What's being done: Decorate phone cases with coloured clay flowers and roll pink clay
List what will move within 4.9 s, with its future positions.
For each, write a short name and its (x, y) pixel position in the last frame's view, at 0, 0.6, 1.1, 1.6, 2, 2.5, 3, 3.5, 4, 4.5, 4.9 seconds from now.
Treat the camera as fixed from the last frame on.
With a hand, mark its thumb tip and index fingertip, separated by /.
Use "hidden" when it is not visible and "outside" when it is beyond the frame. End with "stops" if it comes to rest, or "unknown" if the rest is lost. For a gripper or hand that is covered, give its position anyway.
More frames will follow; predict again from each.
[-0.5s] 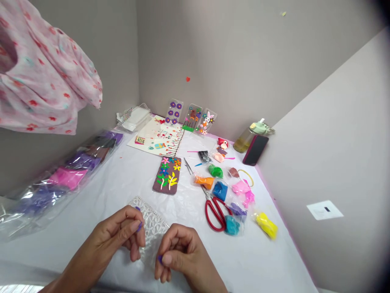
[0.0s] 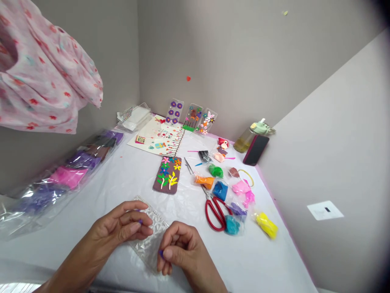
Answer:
small lump of purple clay: (161, 254) (161, 254) (162, 253) (162, 253) (161, 253) (161, 253) (161, 252) (164, 247) (158, 237) (155, 268) (160, 254)
purple clay petal: (141, 221) hidden hidden (122, 212) (137, 201) (139, 206) (140, 207) stops
left hand: (139, 219)/(142, 213) (125, 208)/(123, 209) (125, 209)/(111, 228) (127, 203)/(112, 219) (138, 204)/(137, 203) (143, 199)/(141, 208) (145, 200)/(142, 210) (143, 201)/(150, 194) (155, 239)/(161, 236) (143, 227)/(144, 230) (142, 227)/(146, 228)
right hand: (160, 251)/(163, 250) (160, 252)/(163, 250) (160, 250)/(163, 251) (161, 249)/(163, 250) (160, 248)/(162, 249) (160, 249)/(163, 248) (160, 249)/(163, 250) (165, 240)/(163, 243) (157, 239)/(162, 238) (154, 263)/(160, 259) (159, 239)/(162, 232)

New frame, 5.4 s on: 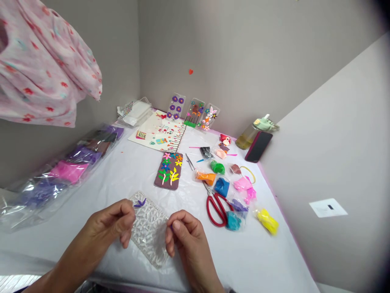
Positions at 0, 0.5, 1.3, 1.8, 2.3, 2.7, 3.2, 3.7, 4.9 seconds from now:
small lump of purple clay: (166, 234) (170, 223) (162, 228) hidden hidden hidden (160, 214) hidden hidden
purple clay petal: (140, 219) (133, 215) (135, 229) (140, 219) (145, 207) stops
left hand: (135, 212)/(124, 235) (141, 214)/(134, 223) (137, 218)/(127, 240) (125, 212)/(115, 236) (120, 209)/(107, 233) (120, 210)/(105, 234) (132, 222)/(132, 222) (150, 236)/(157, 235) (135, 223)/(132, 224)
right hand: (172, 219)/(167, 227) (164, 228)/(168, 224) (132, 239)/(146, 231) (143, 222)/(140, 225) (149, 209)/(143, 211) (150, 210)/(145, 210) (150, 213)/(146, 210) (146, 233)/(147, 213) (164, 225)/(162, 235)

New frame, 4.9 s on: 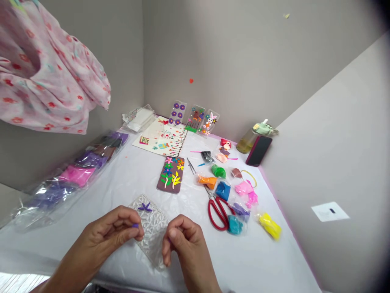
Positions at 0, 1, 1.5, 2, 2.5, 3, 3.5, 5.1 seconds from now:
purple clay petal: (135, 225) (128, 226) (137, 220) (139, 213) stops
left hand: (139, 225)/(136, 226) (131, 215)/(121, 233) (139, 216)/(130, 228) (141, 216)/(139, 213) (141, 215)/(142, 213) stops
right hand: (167, 226)/(165, 237) (166, 222)/(165, 229) (165, 225)/(164, 233) (166, 227)/(165, 235) (167, 228)/(164, 236) (166, 228)/(163, 237) (166, 227)/(163, 235) (237, 210)/(239, 197)

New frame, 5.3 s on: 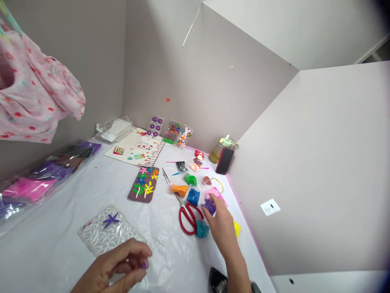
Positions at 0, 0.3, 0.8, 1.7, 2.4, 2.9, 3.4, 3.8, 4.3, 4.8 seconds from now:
small bag of purple clay: (210, 206) (165, 230) (134, 245) (167, 220) stops
pink sculpting tool: (171, 162) (171, 162) (171, 162) (171, 162) (171, 162) (171, 162) (172, 156) (131, 201) (129, 204) (125, 207)
small lump of purple clay: (144, 265) (144, 240) hidden hidden hidden hidden hidden hidden hidden hidden
left hand: (143, 265)/(146, 260) (145, 237)/(153, 238) (120, 244)/(129, 246) (91, 224)/(100, 214) (97, 201)/(103, 199) (101, 194)/(104, 197) (96, 201)/(102, 193) (98, 219)/(101, 218) (105, 220)/(107, 222) (105, 219)/(108, 221)
right hand: (206, 207)/(207, 194) (164, 239)/(167, 217) (130, 255)/(137, 225) (169, 227)/(165, 224) (196, 196)/(191, 199) (173, 168)/(175, 165) (171, 149)/(169, 148) (128, 199)/(130, 189) (121, 210)/(116, 212) (119, 212)/(112, 218)

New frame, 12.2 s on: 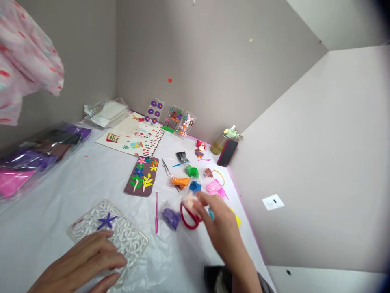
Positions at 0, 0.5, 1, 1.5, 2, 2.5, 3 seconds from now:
bag of yellow clay: (237, 219) (237, 219) (191, 224) (145, 242) (139, 245) (136, 252) (133, 272)
bag of peach clay: (191, 202) (193, 165) stops
right hand: (198, 202)/(194, 198) (229, 202)/(232, 194) (197, 229)/(194, 213) (160, 242)/(145, 235) (156, 245)/(142, 240) (146, 251)/(136, 246) outside/(128, 247)

